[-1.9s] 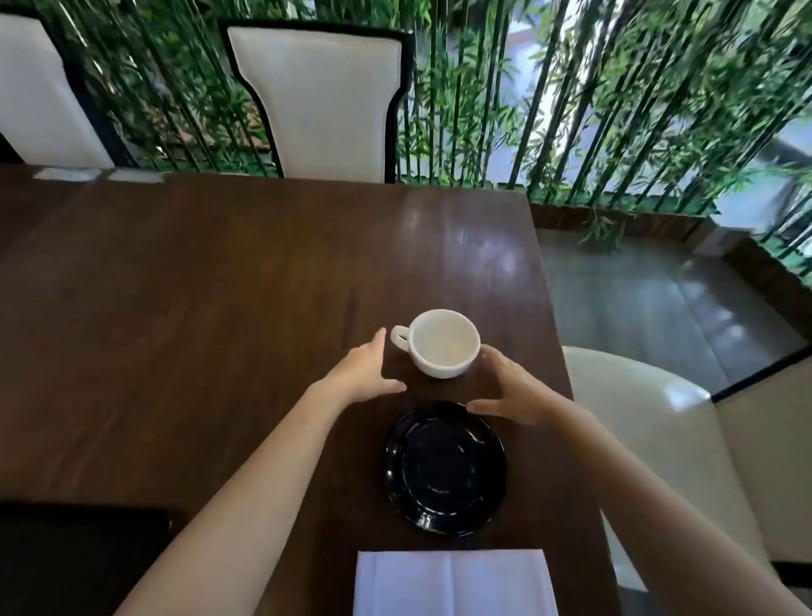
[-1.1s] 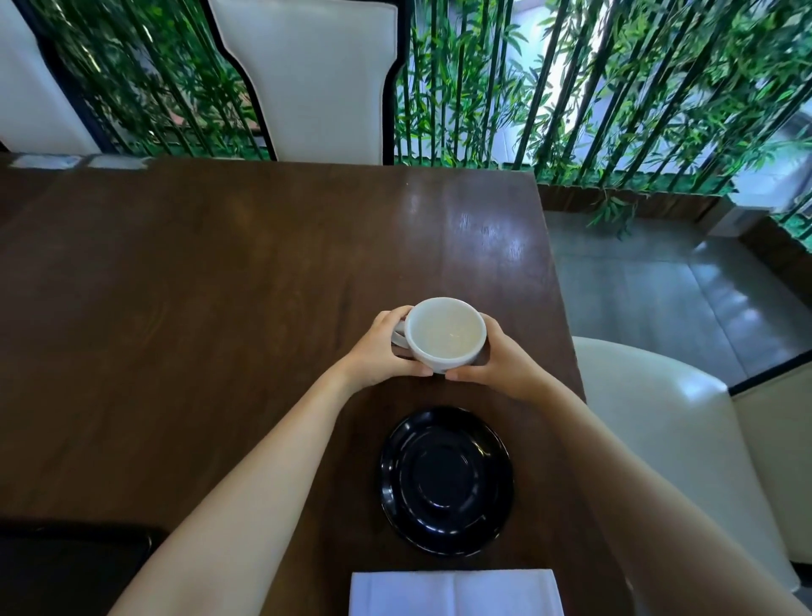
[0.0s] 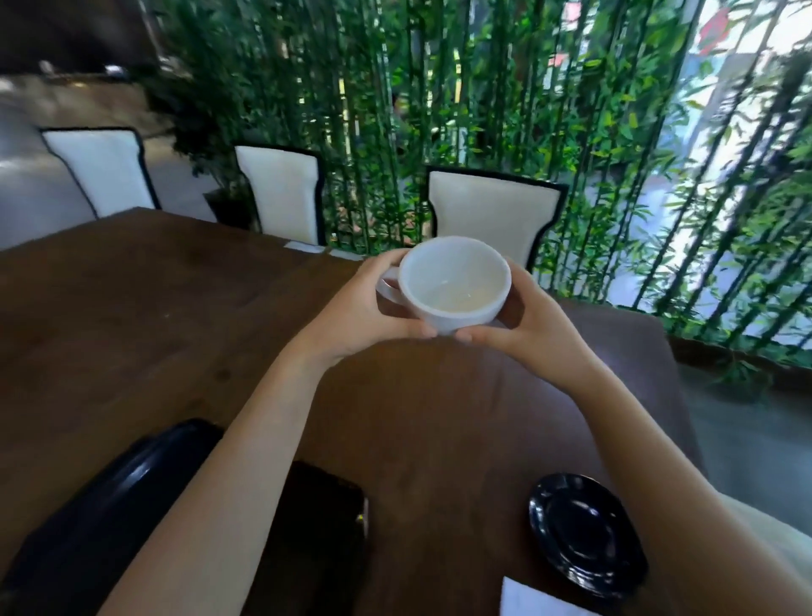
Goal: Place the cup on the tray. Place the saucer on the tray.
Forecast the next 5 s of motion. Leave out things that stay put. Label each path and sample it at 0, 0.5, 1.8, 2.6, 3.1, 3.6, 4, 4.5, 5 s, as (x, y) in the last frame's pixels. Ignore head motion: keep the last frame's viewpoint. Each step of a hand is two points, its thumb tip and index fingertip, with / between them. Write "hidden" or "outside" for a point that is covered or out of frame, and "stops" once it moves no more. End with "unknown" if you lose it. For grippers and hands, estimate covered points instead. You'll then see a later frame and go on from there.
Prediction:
white cup: (454, 283) (215, 366) (222, 460) (213, 461) stops
left hand: (440, 326)/(417, 250) (187, 418)/(172, 344) (194, 502)/(186, 444) (267, 375)/(277, 359) (500, 357)/(495, 344) (593, 381)/(568, 366) (570, 464)/(562, 423) (550, 519)/(542, 472) (548, 521)/(540, 472)
right hand: (452, 334)/(475, 255) (203, 422)/(231, 335) (214, 504)/(232, 441) (357, 389)/(367, 351) (624, 382)/(628, 357) (692, 425)/(712, 415) (626, 494)/(648, 458) (617, 558)/(639, 519) (626, 560)/(640, 517)

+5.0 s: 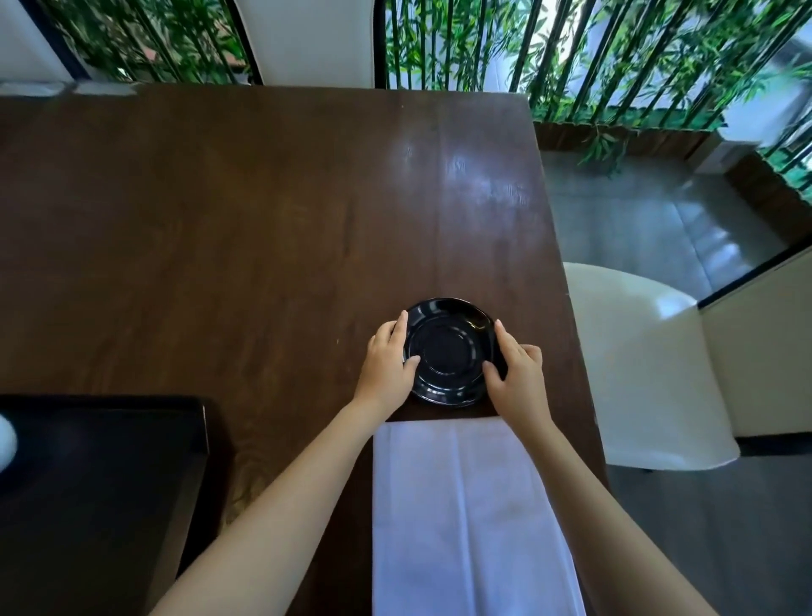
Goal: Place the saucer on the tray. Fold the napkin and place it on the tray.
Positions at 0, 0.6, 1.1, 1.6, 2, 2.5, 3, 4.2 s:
black saucer: (449, 351) (434, 332) (309, 241) outside (48, 433) (106, 470) (100, 479) hidden
left hand: (415, 353)/(401, 308) (394, 348)/(387, 308) (235, 274)/(241, 219) outside outside (49, 514)/(7, 471) (13, 520)/(21, 488) (374, 255)/(379, 194)
right hand: (489, 362)/(500, 319) (482, 353)/(469, 323) (380, 256)/(360, 235) (93, 290)/(49, 205) (114, 421)/(87, 363) (157, 443)/(139, 402) (148, 442)/(132, 428) (471, 281)/(490, 211)

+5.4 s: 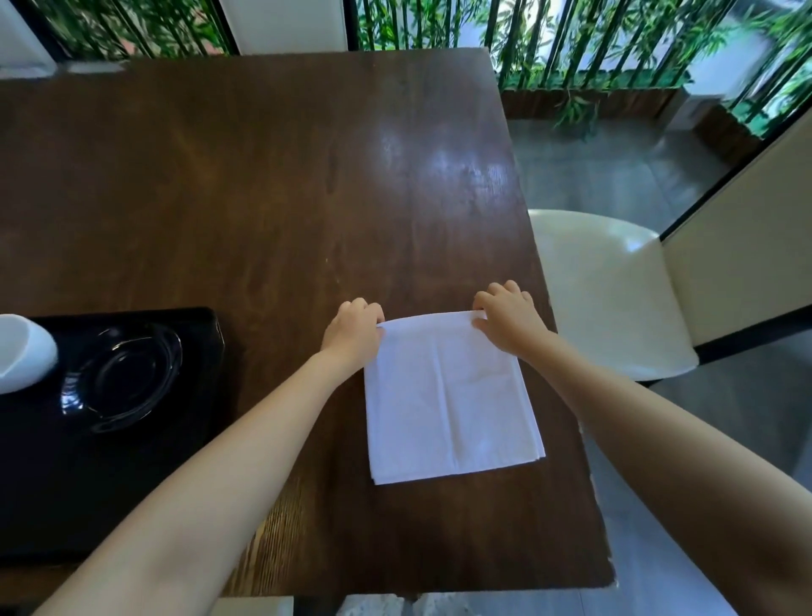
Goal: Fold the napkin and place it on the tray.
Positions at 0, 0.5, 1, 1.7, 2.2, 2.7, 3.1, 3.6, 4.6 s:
white cloth napkin: (447, 394) (457, 393) (465, 397) (451, 386) (459, 354) (466, 353) (467, 356) (462, 358) (465, 375)
left hand: (376, 319)/(377, 321) (460, 343)/(451, 320) (465, 489)/(467, 462) (436, 452)/(438, 405) (408, 322)/(411, 317) (439, 348)/(439, 315) (436, 348)/(428, 315) (396, 355)/(363, 330) (441, 349)/(441, 340)
right hand: (475, 313)/(479, 303) (532, 341)/(523, 334) (552, 435)/(552, 428) (520, 383)/(530, 404) (534, 317)/(529, 324) (446, 339)/(443, 311) (497, 349)/(505, 315) (504, 350)/(517, 315) (489, 374)/(474, 355)

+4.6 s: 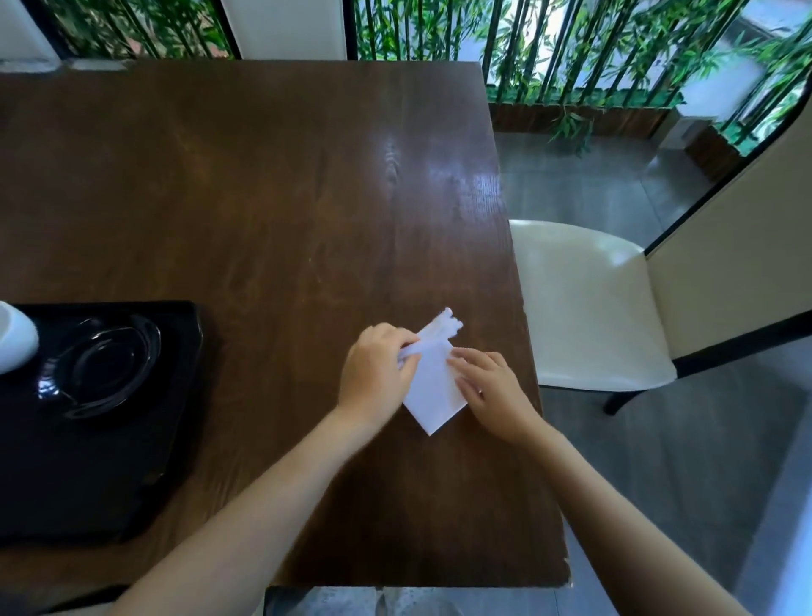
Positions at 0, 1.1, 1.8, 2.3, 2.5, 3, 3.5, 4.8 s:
white cloth napkin: (430, 373) (436, 378) (469, 245) (384, 187) (258, 171) outside outside outside
left hand: (412, 349)/(413, 339) (422, 374)/(402, 369) (422, 202)/(434, 213) (319, 153)/(336, 188) (190, 143)/(224, 180) outside outside outside
right hand: (460, 375)/(447, 357) (460, 371)/(462, 341) (500, 208)/(507, 244) (436, 145)/(434, 185) (335, 124)/(336, 170) outside outside outside/(15, 445)

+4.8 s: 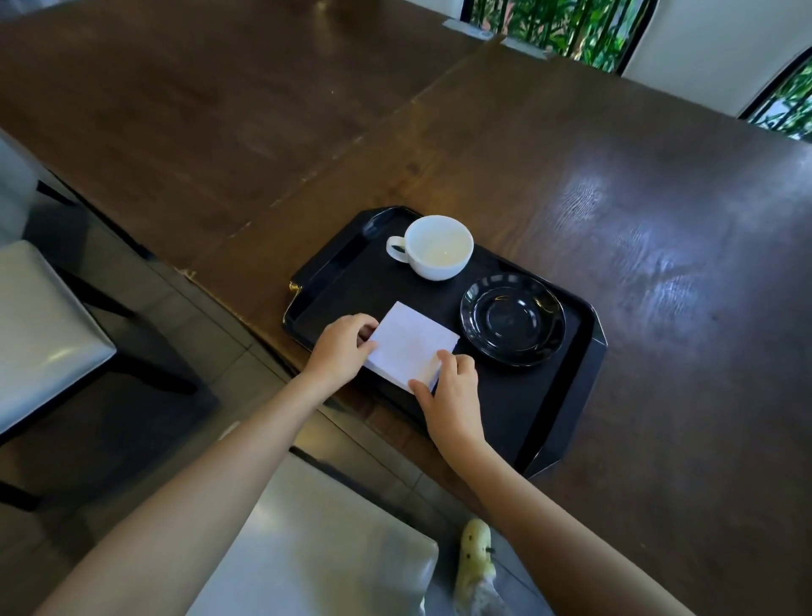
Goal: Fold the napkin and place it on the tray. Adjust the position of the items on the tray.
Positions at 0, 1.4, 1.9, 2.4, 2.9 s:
left hand: (375, 338)/(376, 320) (458, 302)/(453, 283) (409, 250)/(402, 244) (414, 261)/(391, 249) (442, 366)/(407, 310)
right hand: (415, 377)/(439, 348) (508, 346)/(556, 301) (450, 271)/(466, 234) (461, 284)/(509, 240) (484, 353)/(543, 289)

